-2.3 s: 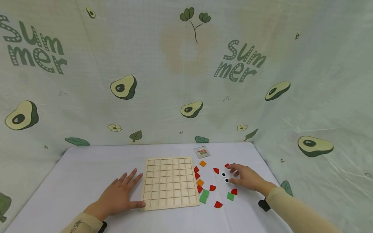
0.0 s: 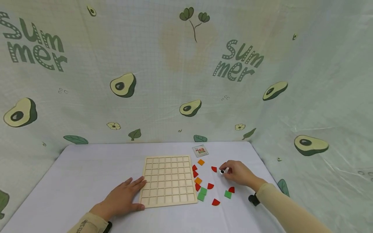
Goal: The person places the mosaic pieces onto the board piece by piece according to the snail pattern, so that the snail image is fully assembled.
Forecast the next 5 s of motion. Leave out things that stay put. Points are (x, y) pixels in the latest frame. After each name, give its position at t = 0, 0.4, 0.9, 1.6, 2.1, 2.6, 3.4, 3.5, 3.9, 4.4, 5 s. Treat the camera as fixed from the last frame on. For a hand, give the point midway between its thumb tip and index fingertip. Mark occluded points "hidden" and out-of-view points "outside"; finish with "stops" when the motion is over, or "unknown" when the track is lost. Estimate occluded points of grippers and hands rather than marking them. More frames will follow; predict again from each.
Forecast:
white tile with black eye dot: (222, 172) (196, 158) (158, 162) (155, 164) stops
right hand: (222, 175) (196, 162) (157, 165) (155, 168) (157, 165) (212, 165) (223, 177) (223, 177) (223, 177) (224, 176) (222, 171)

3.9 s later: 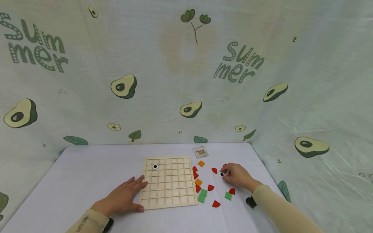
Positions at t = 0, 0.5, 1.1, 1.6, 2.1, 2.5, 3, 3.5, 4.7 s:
white tile with black eye dot: (222, 174) (223, 173) (221, 169) (187, 160) (165, 164) (162, 165) stops
right hand: (223, 179) (224, 177) (222, 172) (188, 164) (164, 167) (162, 168) (163, 168) (167, 165) (215, 174)

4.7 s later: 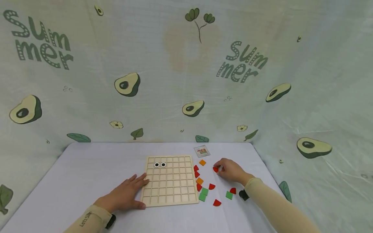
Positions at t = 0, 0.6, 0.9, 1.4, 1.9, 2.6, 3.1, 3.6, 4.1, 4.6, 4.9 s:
red quarter-circle tile: (216, 170) (216, 169) (216, 169) (216, 171) (216, 172) (217, 173) (216, 172) (216, 171) (208, 167) (179, 165) (161, 168)
right hand: (217, 173) (216, 173) (216, 173) (217, 174) (217, 174) (218, 176) (218, 176) (217, 175) (209, 170) (179, 168) (161, 171)

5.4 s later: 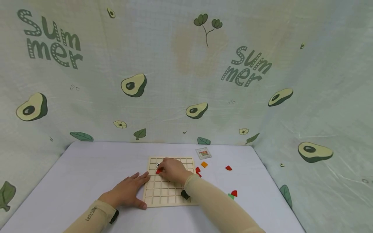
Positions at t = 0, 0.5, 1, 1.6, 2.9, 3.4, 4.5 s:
right hand: (158, 174) (159, 174) (195, 174) (229, 173) (226, 173) stops

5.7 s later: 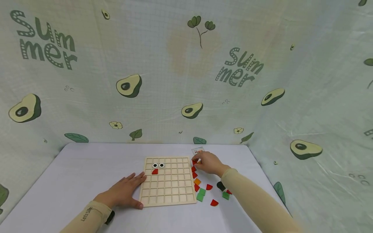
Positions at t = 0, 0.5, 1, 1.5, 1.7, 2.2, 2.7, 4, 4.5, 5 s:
red quarter-circle tile: (195, 162) (165, 168) (163, 170) stops
right hand: (194, 166) (164, 172) (162, 173) (164, 172) (165, 172) (168, 172) (195, 169) (198, 170) (197, 172) (196, 173)

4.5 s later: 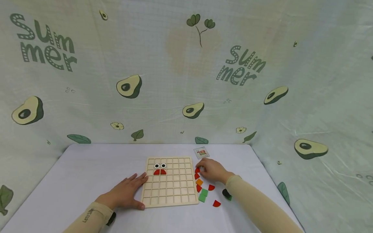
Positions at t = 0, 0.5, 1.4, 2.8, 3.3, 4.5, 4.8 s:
red quarter-circle tile: (198, 170) (198, 171) (205, 169) (170, 171) stops
right hand: (199, 173) (198, 174) (205, 172) (171, 173) (169, 173) (204, 166) (203, 166)

